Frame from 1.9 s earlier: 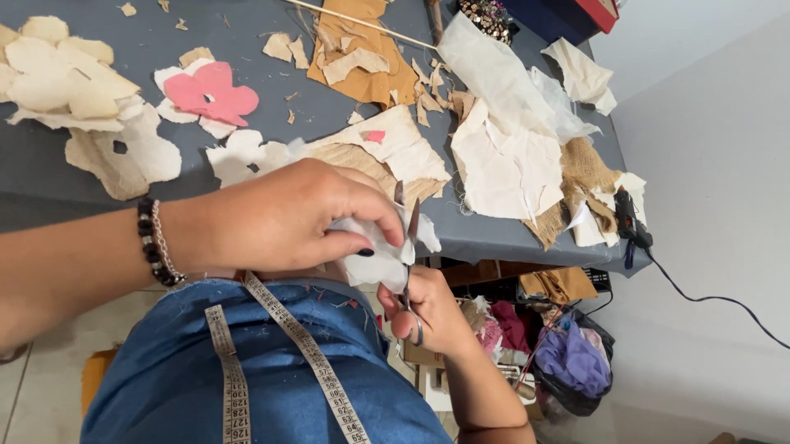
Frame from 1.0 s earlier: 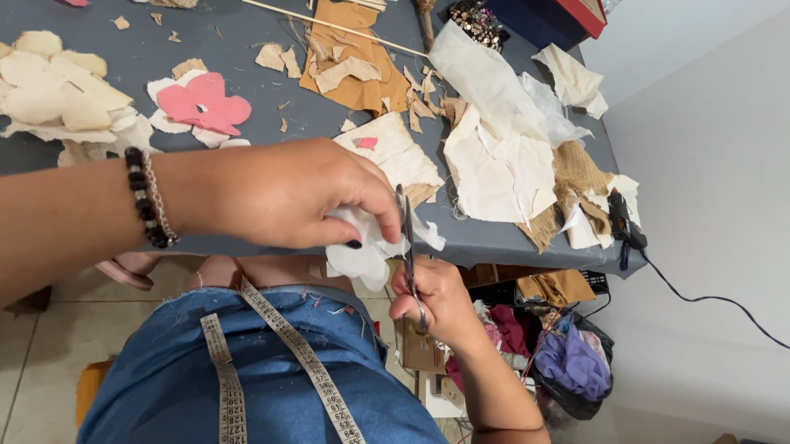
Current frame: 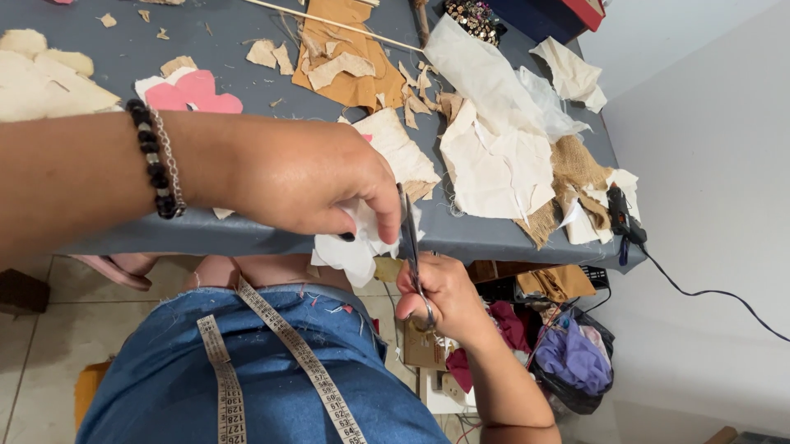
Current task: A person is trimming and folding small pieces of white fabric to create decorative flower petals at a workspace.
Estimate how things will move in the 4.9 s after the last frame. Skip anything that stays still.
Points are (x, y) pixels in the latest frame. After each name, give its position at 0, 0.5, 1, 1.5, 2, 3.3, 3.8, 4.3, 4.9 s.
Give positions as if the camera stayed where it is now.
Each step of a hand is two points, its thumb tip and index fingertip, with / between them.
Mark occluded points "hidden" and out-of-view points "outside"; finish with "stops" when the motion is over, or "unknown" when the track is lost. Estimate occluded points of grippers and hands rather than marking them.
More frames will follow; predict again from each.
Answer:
metal scissors: (412, 253) (427, 234) (434, 153) (484, 163) (483, 197) (472, 234) (375, 281) (378, 260) (380, 261)
sheer white fabric flower: (362, 243) (345, 219) (355, 204) (375, 188) (380, 185) (325, 180) (334, 178) (341, 188) (334, 189)
left hand: (347, 217)/(388, 244) (342, 192)/(371, 220) (341, 187)/(378, 171) (370, 187)/(389, 139) (322, 204)/(305, 191) (322, 194)/(330, 170) (331, 184)/(289, 211) (325, 193)/(345, 178) (323, 191)/(340, 148)
right hand: (404, 308)/(414, 294) (418, 277)/(428, 292) (385, 209)/(390, 194) (396, 196)/(413, 190) (407, 200)/(411, 202) (443, 283)/(400, 262) (375, 356)/(344, 321) (368, 328)/(364, 313) (365, 322)/(380, 305)

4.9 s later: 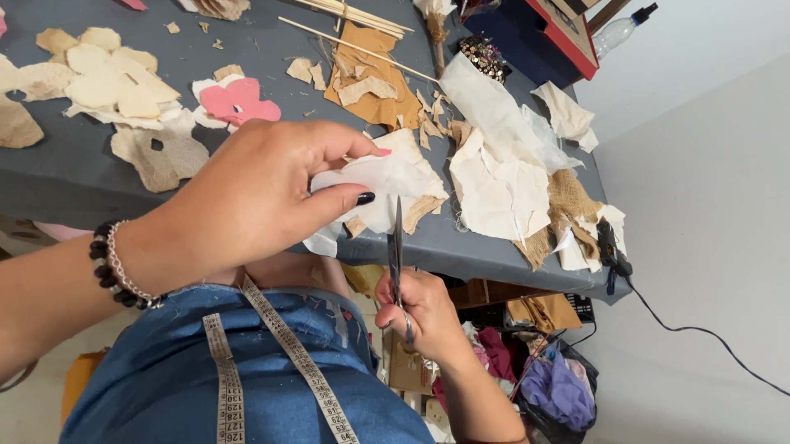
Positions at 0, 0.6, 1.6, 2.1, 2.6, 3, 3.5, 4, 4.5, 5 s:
metal scissors: (396, 263) (398, 271) (409, 258) (410, 256) (407, 253) (413, 252) (425, 250) (428, 256) (426, 257) (424, 261)
sheer white fabric flower: (370, 189) (376, 192) (395, 215) (404, 219) (401, 217) (402, 222) (401, 219) (393, 212) (393, 219) (391, 222)
left hand: (363, 189)/(378, 155) (361, 190)/(373, 174) (387, 223)/(396, 218) (393, 232)/(399, 236) (392, 235)/(395, 230) (391, 231)/(398, 196) (388, 225)/(406, 192) (383, 219)/(407, 194) (388, 228)/(402, 233) (369, 221)/(400, 214)
right hand: (381, 316)/(391, 306) (383, 320)/(397, 311) (414, 328)/(389, 311) (407, 312)/(379, 301) (403, 303)/(377, 307) (405, 304)/(388, 304) (411, 304)/(405, 302) (431, 312)/(405, 306) (420, 312)/(407, 307) (414, 312)/(412, 310)

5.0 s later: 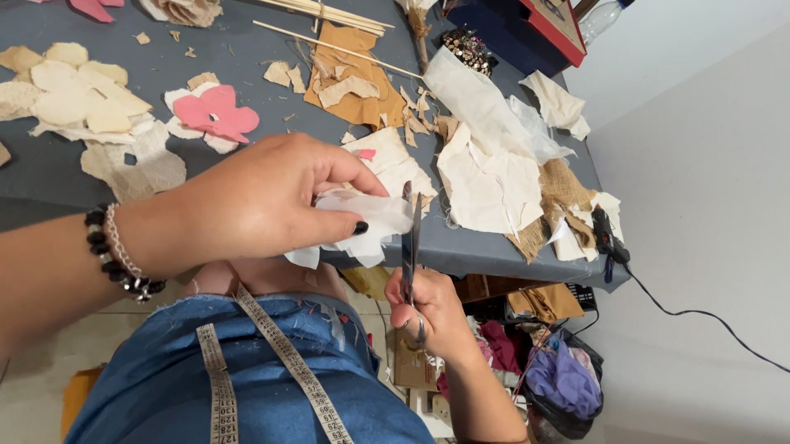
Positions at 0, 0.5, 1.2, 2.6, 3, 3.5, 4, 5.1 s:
metal scissors: (410, 259) (408, 271) (408, 276) (408, 284) (402, 291) (386, 278) (382, 275) (400, 278)
sheer white fabric flower: (370, 222) (369, 224) (347, 234) (354, 246) (371, 253) (376, 261) (378, 262) (367, 261)
left hand: (347, 223)/(380, 214) (344, 225)/(361, 220) (315, 229)/(311, 217) (352, 248)/(337, 233) (355, 239)/(312, 275) (357, 256)/(347, 266) stops
right hand: (400, 312)/(402, 309) (396, 325)/(409, 312) (399, 331)/(428, 316) (401, 337)/(435, 317) (404, 346)/(409, 331) (391, 341)/(367, 333) (374, 329)/(366, 336) (387, 329)/(392, 324)

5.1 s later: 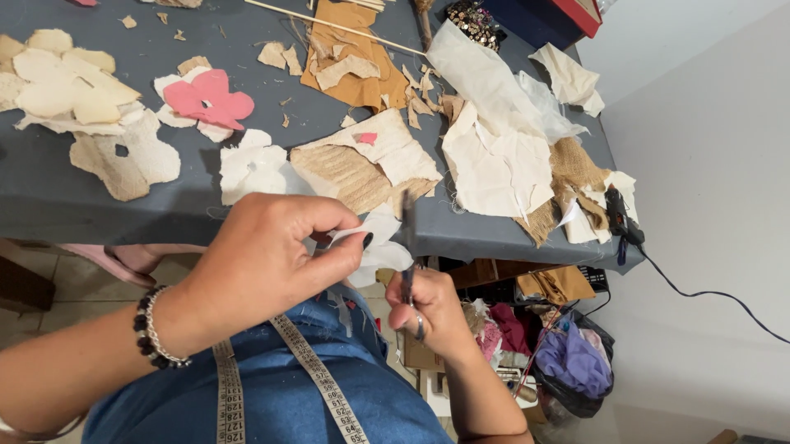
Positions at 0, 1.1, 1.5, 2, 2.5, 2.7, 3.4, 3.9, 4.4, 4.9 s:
metal scissors: (409, 265) (466, 274) (388, 284) (383, 279) (384, 279) (384, 279) (385, 288) (450, 270) (475, 211) (458, 152)
sheer white fabric flower: (374, 249) (372, 268) (357, 247) (359, 245) (353, 244) (352, 244) (351, 250) (343, 279) (320, 243) (322, 262)
sheer white fabric flower with center hole: hidden hidden hidden hidden hidden hidden hidden hidden (370, 224) (359, 171)
left hand: (360, 241)/(354, 253) (372, 274)/(380, 264) (353, 248)/(353, 266) (355, 245)/(308, 274) (355, 245)/(294, 266) (354, 244)/(298, 268) (342, 244)/(313, 281) (356, 285)/(340, 285) (312, 266)/(333, 247) (305, 286)/(325, 253)
right hand: (395, 316)/(401, 311) (397, 278)/(405, 276) (386, 344)/(359, 320) (377, 342)/(364, 330) (377, 342)/(373, 331) (377, 343)/(376, 333) (378, 349)/(386, 332) (361, 299)/(381, 287) (403, 227)/(405, 226) (412, 191)/(405, 167)

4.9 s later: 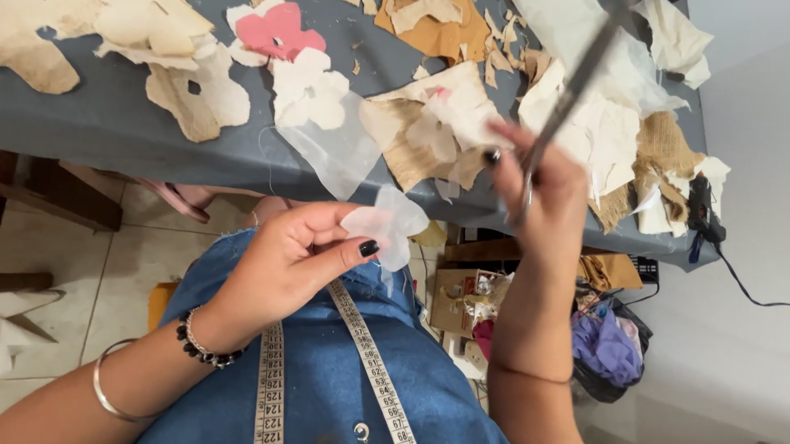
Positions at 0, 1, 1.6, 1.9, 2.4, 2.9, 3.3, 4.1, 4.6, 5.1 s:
metal scissors: (558, 117) (420, 245) (422, 257) (483, 249) (496, 244) (475, 248) (482, 250) (407, 276) (408, 268) (412, 269)
sheer white fabric flower: (389, 224) (380, 214) (391, 238) (388, 259) (417, 230) (411, 234) (410, 232) (381, 252) stops
left hand: (370, 247)/(392, 216) (366, 222)/(365, 207) (374, 235)/(388, 208) (385, 257)/(402, 229) (382, 271)/(380, 222) (380, 243)/(409, 216) (383, 244)/(372, 203) (401, 239)/(386, 224) (396, 238)/(390, 219) (389, 241)/(380, 212)
right hand: (495, 158)/(488, 129) (414, 320)/(385, 288) (412, 327)/(381, 291) (407, 266)/(415, 240) (437, 249)/(438, 231) (412, 260)/(412, 243) (414, 258)/(425, 243) (414, 350)/(379, 318) (409, 333)/(391, 319) (409, 336)/(402, 320)

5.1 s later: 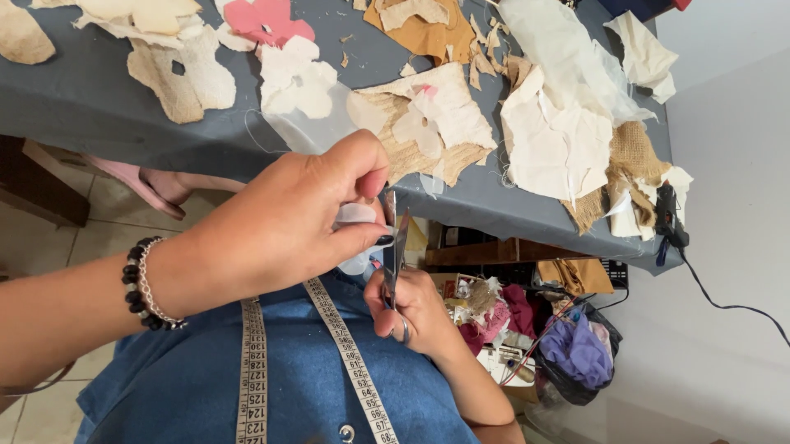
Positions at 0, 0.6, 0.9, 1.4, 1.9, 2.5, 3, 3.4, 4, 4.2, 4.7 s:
metal scissors: (393, 261) (393, 266) (418, 258) (478, 246) (473, 240) (475, 246) (472, 250) (405, 272) (386, 267) (395, 279) (393, 279)
sheer white fabric flower: (359, 237) (359, 233) (359, 237) (390, 251) (383, 274) (377, 263) (379, 249) (378, 216) (397, 204) (397, 222) (398, 228)
left hand: (370, 229)/(362, 199) (363, 242)/(369, 200) (368, 239)/(370, 206) (372, 253)/(385, 216) (380, 281)/(378, 207) (372, 260)/(373, 233) (365, 237)/(359, 219) (363, 203)/(355, 187) (365, 201)/(362, 173) (376, 210)/(397, 162) (382, 215)/(424, 169)
right hand: (389, 325)/(381, 313) (387, 330)/(391, 313) (410, 329)/(403, 317) (406, 254)/(414, 245) (400, 261)/(398, 255) (399, 259)/(404, 253) (400, 264)/(406, 258) (396, 330)/(374, 303) (382, 330)/(366, 297) (394, 342)/(378, 305) (392, 336)/(380, 312)

